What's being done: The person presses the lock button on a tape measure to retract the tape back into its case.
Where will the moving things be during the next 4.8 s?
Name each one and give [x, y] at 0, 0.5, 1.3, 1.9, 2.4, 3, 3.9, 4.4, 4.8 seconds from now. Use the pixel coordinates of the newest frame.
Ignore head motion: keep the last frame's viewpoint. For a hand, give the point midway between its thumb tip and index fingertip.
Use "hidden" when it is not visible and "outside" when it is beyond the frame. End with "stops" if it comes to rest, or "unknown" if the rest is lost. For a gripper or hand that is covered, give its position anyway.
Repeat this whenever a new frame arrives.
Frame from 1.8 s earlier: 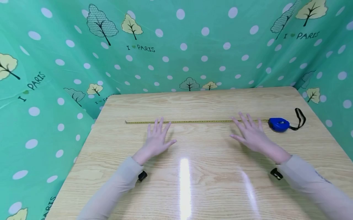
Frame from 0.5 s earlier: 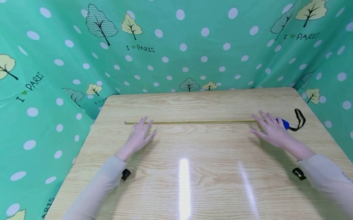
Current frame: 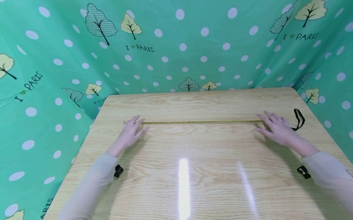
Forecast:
left hand: [142, 124] [136, 123] [128, 123] [128, 124] [127, 125] [126, 125] [119, 126] [115, 127] [113, 127]
right hand: [257, 122] [263, 121] [268, 123] [270, 125] [273, 125] [273, 126] [276, 126] [276, 127] [276, 130]

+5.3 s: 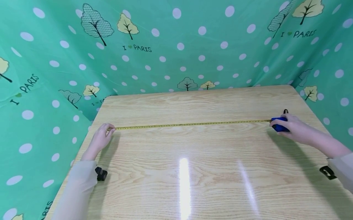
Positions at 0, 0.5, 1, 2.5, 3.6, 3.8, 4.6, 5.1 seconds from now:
blue tape measure with yellow tape and black strap: [280, 125] [281, 126] [273, 126] [270, 127] [266, 128] [265, 128] [262, 127] [260, 128]
left hand: [111, 129] [111, 130] [115, 128] [123, 129] [129, 129] [130, 128] [131, 127] [133, 127]
right hand: [276, 131] [277, 134] [271, 136] [264, 128] [260, 129] [259, 129] [256, 129] [254, 128]

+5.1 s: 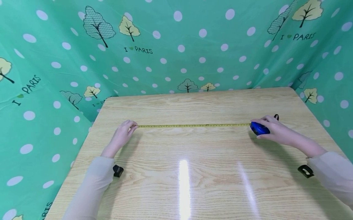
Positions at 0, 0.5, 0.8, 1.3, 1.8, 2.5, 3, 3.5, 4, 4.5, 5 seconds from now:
blue tape measure with yellow tape and black strap: [260, 129] [259, 129] [258, 130] [257, 130] [254, 130] [252, 129] [249, 129] [247, 129] [245, 129] [243, 129] [242, 128]
left hand: [134, 128] [137, 128] [138, 128] [140, 128] [142, 127] [144, 128] [151, 129] [153, 129] [153, 128] [155, 127] [157, 127]
right hand: [254, 130] [253, 130] [252, 131] [251, 131] [248, 131] [246, 130] [243, 130] [242, 130] [239, 130] [237, 129] [236, 129]

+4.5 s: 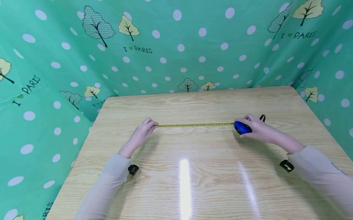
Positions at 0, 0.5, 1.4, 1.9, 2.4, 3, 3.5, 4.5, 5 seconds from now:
blue tape measure with yellow tape and black strap: [243, 128] [242, 128] [241, 128] [241, 128] [241, 129] [238, 128] [236, 128] [234, 128] [233, 128]
left hand: [155, 127] [157, 127] [165, 127] [169, 127] [174, 129] [177, 127] [181, 127] [189, 126] [192, 126]

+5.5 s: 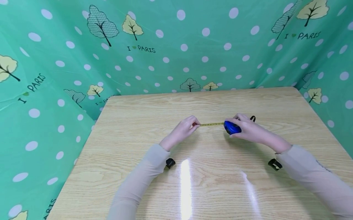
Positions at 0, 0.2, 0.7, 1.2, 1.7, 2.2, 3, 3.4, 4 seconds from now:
blue tape measure with yellow tape and black strap: [233, 128] [231, 128] [228, 129] [227, 129] [225, 130] [224, 131] [225, 132] [227, 135] [229, 138]
left hand: [198, 126] [199, 126] [202, 127] [203, 126] [205, 127] [206, 129] [198, 127] [193, 127] [188, 127]
right hand: [227, 129] [226, 129] [222, 129] [220, 130] [220, 130] [217, 132] [219, 133] [222, 136] [224, 140]

